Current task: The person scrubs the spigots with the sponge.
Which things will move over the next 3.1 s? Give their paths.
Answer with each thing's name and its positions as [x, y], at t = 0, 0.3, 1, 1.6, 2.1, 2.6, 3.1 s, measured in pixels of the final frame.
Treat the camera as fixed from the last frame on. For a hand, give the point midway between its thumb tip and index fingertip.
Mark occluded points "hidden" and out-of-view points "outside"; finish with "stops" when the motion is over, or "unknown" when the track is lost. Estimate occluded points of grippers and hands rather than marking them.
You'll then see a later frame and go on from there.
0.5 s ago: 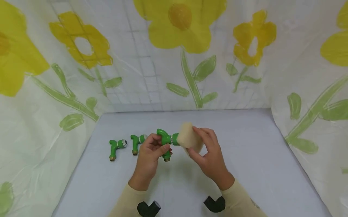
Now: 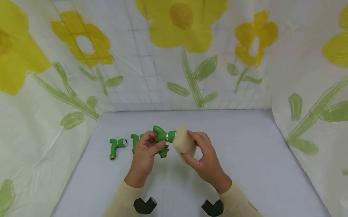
green spigot: [164, 137] [168, 141] [172, 143] [166, 138] [158, 134] stops
beige sponge: [184, 141] [190, 137] [189, 139] [195, 131] [201, 130] [205, 131] [209, 133]
left hand: [162, 142] [165, 144] [169, 146] [164, 139] [157, 137] [155, 136] [135, 122]
right hand: [183, 141] [186, 139] [188, 141] [194, 132] [201, 131] [204, 131] [208, 133]

